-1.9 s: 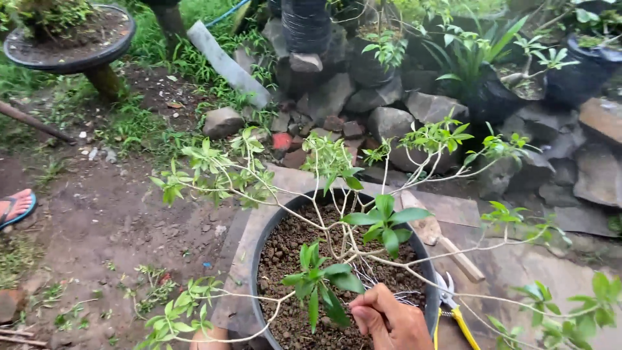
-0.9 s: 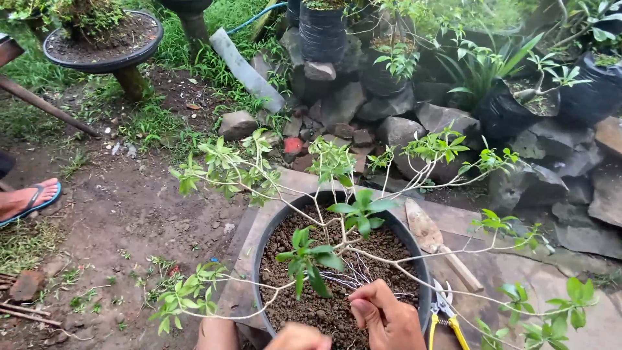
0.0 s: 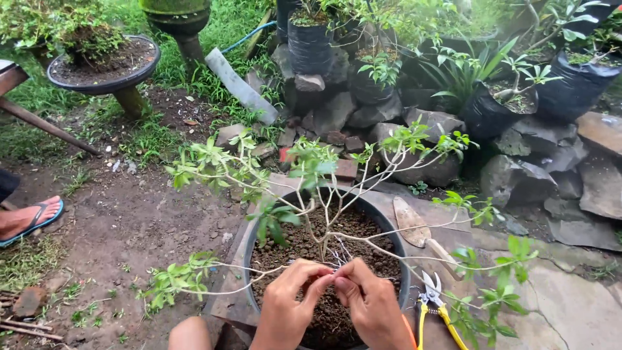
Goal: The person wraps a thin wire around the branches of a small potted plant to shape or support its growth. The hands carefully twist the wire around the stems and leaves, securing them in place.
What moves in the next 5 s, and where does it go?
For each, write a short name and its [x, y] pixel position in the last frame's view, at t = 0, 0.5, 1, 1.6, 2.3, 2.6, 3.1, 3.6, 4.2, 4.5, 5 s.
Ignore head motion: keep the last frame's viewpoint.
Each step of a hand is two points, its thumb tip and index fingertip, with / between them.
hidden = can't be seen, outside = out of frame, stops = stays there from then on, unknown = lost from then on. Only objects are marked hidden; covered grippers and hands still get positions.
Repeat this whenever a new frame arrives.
left hand: [331, 280]/[330, 272] [321, 270]/[322, 266] [326, 273]/[321, 274] [325, 277]/[328, 277] [329, 275]/[329, 285] [328, 278]/[327, 275] [313, 276]/[328, 268] [315, 275]/[321, 274] [324, 275]/[322, 261] [322, 273]/[319, 271] [323, 272]/[323, 272]
right hand: [338, 279]/[337, 285] [334, 277]/[332, 282] [332, 278]/[334, 286] [335, 280]/[335, 289] [336, 284]/[336, 291] [332, 283]/[336, 293] [334, 282]/[331, 293] [335, 283]/[335, 291] [340, 278]/[335, 285] [337, 279]/[326, 275] [333, 280]/[324, 276]

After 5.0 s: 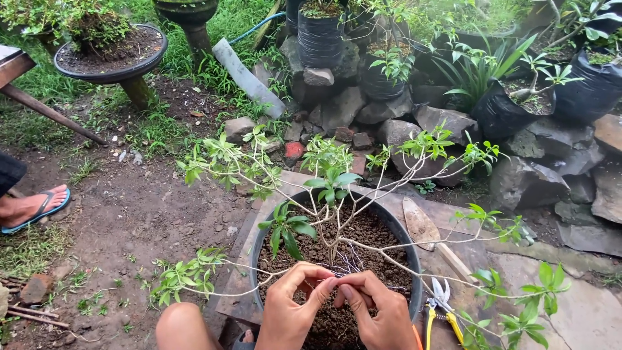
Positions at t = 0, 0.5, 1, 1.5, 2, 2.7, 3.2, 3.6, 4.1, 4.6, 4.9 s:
thin silver wire piece: [336, 278] [333, 279] [334, 278] [334, 278] [335, 281] [343, 286] [335, 291] [328, 296] [329, 294] [332, 295] [331, 290]
left hand: [334, 281]/[334, 280] [330, 280]/[329, 285] [334, 280]/[328, 285] [332, 280]/[334, 280] [331, 285]/[334, 276] [338, 297]/[341, 287] [328, 286]/[330, 293] [324, 283]/[324, 295] [321, 284]/[324, 293] [328, 286]/[329, 294] [327, 284]/[330, 289]
right hand: [344, 290]/[335, 284] [340, 292]/[330, 284] [339, 291]/[331, 283] [342, 292]/[334, 283] [341, 290]/[334, 285] [343, 288]/[336, 285] [346, 295]/[330, 294] [344, 305]/[324, 308] [344, 301]/[331, 307] [356, 306]/[337, 312] [335, 304]/[329, 298]

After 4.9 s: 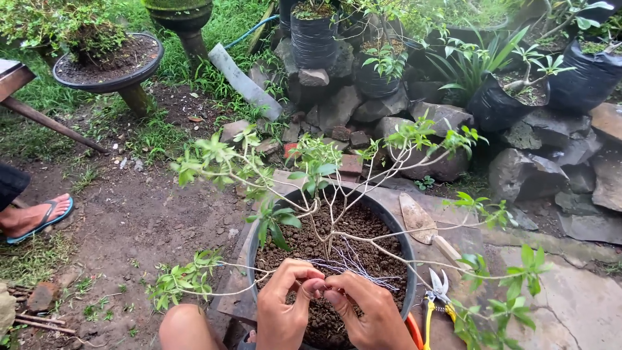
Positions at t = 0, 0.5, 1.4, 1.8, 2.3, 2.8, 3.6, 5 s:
left hand: [319, 276]/[323, 280] [316, 275]/[319, 270] [314, 281]/[323, 292] [305, 274]/[310, 283] [323, 281]/[323, 283] [320, 278]/[322, 285] [321, 280]/[320, 290] [328, 284]/[330, 286]
right hand: [328, 295]/[323, 290] [332, 291]/[320, 280] [337, 294]/[328, 298] [335, 286]/[321, 282] [334, 288]/[319, 281] [339, 290]/[323, 289] [352, 297]/[323, 298] [335, 290]/[325, 291]

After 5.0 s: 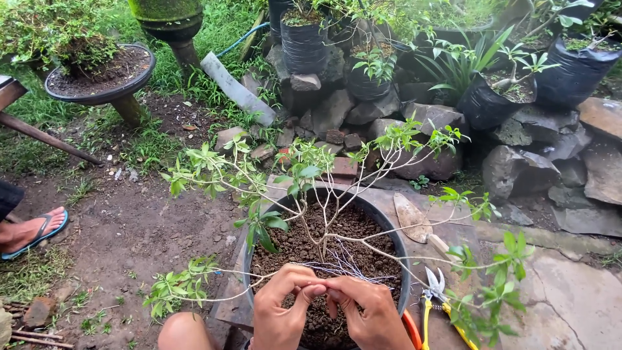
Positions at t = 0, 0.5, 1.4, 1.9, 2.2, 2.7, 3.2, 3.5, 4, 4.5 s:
thin silver wire piece: [323, 283] [326, 283] [328, 274] [319, 273] [320, 274] [320, 278] [317, 274] [320, 274] [308, 282] [306, 283]
left hand: [322, 285]/[323, 287] [322, 279]/[325, 289] [327, 278]/[324, 278] [317, 275]/[316, 274] [318, 276]/[317, 278] [317, 280]/[314, 282] [310, 274]/[309, 277] [319, 278]/[316, 279] [316, 277]/[312, 285] [317, 280]/[310, 289]
right hand: [328, 291]/[318, 292] [340, 293]/[321, 290] [329, 285]/[324, 277] [327, 285]/[318, 273] [329, 289]/[318, 276] [337, 288]/[323, 291] [327, 284]/[324, 272] [326, 284]/[323, 274] [327, 285]/[319, 265] [325, 282]/[319, 268]

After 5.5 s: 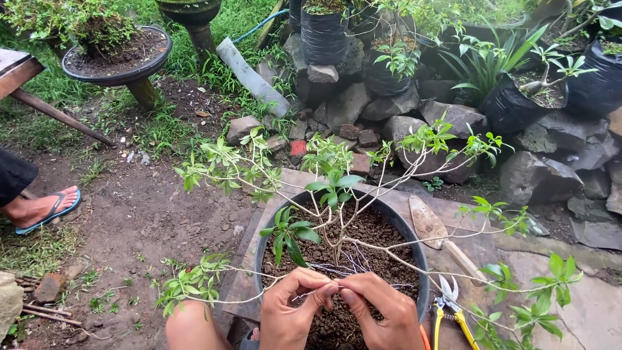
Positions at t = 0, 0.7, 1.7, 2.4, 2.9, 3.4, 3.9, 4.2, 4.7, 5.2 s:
thin silver wire piece: [313, 293] [309, 303] [311, 304] [321, 310] [306, 313] [312, 319] [308, 311] [300, 301] [297, 290] [310, 288]
left hand: [334, 287]/[331, 290] [337, 292]/[332, 293] [337, 293]/[335, 291] [334, 292]/[339, 298] [335, 292]/[335, 297] [337, 296]/[340, 300] [337, 295]/[333, 300] [331, 289]/[329, 293] [323, 286]/[321, 288] [320, 284]/[327, 286]
right hand: [343, 292]/[334, 287] [341, 296]/[332, 288] [345, 301]/[331, 279] [343, 304]/[329, 283] [339, 304]/[327, 288] [345, 304]/[332, 288] [338, 303]/[328, 284] [339, 303]/[332, 287] [336, 310]/[327, 300] [337, 305]/[326, 290]

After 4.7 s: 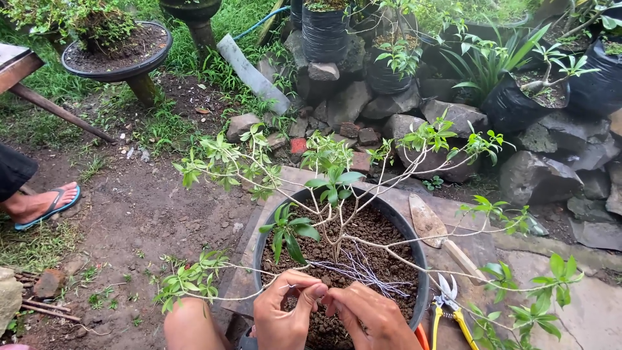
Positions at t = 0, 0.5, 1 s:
thin silver wire piece: [296, 287] [309, 285] [327, 287]
right hand: [335, 307]/[326, 297] [336, 302]/[325, 287] [340, 304]/[327, 284]

